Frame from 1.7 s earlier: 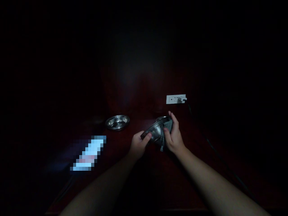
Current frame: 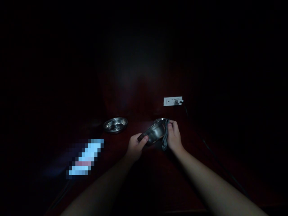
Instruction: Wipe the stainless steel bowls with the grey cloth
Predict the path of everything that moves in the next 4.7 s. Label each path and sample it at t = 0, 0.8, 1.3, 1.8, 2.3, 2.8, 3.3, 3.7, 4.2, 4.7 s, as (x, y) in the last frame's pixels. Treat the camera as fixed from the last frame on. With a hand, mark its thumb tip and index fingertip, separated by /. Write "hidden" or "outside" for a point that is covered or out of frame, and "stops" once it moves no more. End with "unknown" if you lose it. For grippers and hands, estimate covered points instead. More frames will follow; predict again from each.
large stainless steel bowl: (153, 133) (148, 129) (149, 129) stops
grey cloth: (165, 135) (161, 130) (160, 129) (161, 129) (163, 131) stops
left hand: (148, 137)/(148, 141) (141, 132)/(144, 137) (142, 131)/(144, 135) (141, 131)/(144, 133) (142, 131)/(144, 135) (142, 132)/(143, 136) (140, 131)/(144, 131) (141, 131)/(145, 133) (143, 135)/(145, 138) (140, 131)/(146, 131)
right hand: (169, 124)/(166, 124) (166, 128)/(163, 120) (160, 133)/(163, 118) (160, 133)/(164, 118) (164, 130)/(166, 120) (165, 129)/(166, 120) (164, 129)/(167, 118) (165, 128)/(167, 121) (160, 136)/(167, 115) (161, 133)/(165, 117)

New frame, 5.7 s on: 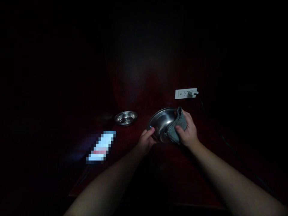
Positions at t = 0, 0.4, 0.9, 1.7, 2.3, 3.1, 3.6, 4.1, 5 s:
grey cloth: (177, 125) (176, 125) (181, 124) (179, 123) (182, 121) (182, 122) (175, 123) (179, 123) (182, 120)
left hand: (155, 128)/(158, 129) (155, 127)/(157, 126) (163, 138)/(161, 134) (152, 127)/(155, 127) (152, 126)/(155, 128) (149, 124)/(155, 123) (151, 123)/(158, 123) (154, 128)/(159, 128) (150, 129)/(154, 131)
right hand: (175, 126)/(180, 109) (178, 122)/(179, 111) (181, 125)/(185, 107) (182, 119)/(179, 118) (186, 116)/(181, 119) (184, 119)/(177, 118) (173, 123)/(177, 115) (177, 119)/(178, 118) (184, 117)/(181, 120)

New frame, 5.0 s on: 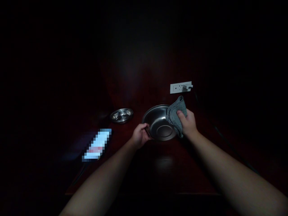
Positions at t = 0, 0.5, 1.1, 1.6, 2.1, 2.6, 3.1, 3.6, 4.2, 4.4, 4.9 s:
large stainless steel bowl: (160, 122) (157, 119) (157, 115) (157, 116) (155, 116) (155, 116) (158, 117) (158, 117) (158, 117) (159, 116) (160, 117)
grey cloth: (176, 114) (170, 118) (172, 118) (171, 118) (168, 117) (169, 115) (170, 116) (170, 115) (171, 116) (172, 117) (172, 125)
left hand: (146, 125)/(150, 127) (147, 121)/(153, 122) (150, 122)/(152, 125) (149, 123)/(150, 124) (149, 121)/(152, 124) (149, 122)/(152, 124) (151, 124)/(154, 125) (147, 121)/(153, 124) (150, 123)/(154, 125) (148, 121)/(154, 123) (149, 123)/(156, 126)
right hand: (177, 111)/(175, 114) (169, 119)/(174, 104) (173, 115)/(171, 108) (171, 117)/(170, 110) (168, 115)/(174, 114) (169, 115)/(169, 109) (172, 115)/(170, 105) (172, 115)/(170, 104) (174, 113)/(171, 105) (175, 112)/(171, 106) (175, 111)/(170, 110)

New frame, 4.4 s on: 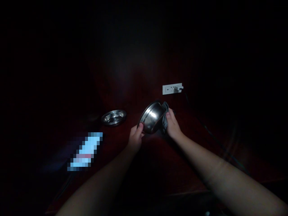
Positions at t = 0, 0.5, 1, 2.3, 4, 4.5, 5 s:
grey cloth: (165, 118) (165, 125) hidden (162, 130) (163, 120) (162, 130) (160, 121)
left hand: (141, 123)/(147, 125) (143, 124)/(149, 127) (146, 126)/(153, 128) (154, 131)/(148, 138) (142, 124)/(145, 133) stops

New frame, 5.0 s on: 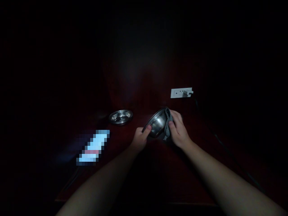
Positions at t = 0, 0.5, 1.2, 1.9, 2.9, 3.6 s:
grey cloth: (167, 125) (168, 135) (168, 123) (168, 122) (167, 125) (168, 125)
right hand: (170, 121)/(167, 110) (172, 116)/(165, 119) (171, 119)/(167, 111) (172, 118)/(166, 114) stops

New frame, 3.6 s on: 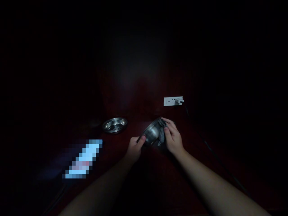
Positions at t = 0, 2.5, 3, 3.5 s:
large stainless steel bowl: (152, 132) (152, 138) stops
grey cloth: (161, 133) (175, 136) (177, 136) (180, 137)
left hand: (145, 136)/(147, 145) (155, 152)/(148, 150) (155, 153)/(151, 146) (155, 154)/(152, 135)
right hand: (165, 128)/(160, 122) (167, 126)/(166, 129) unknown

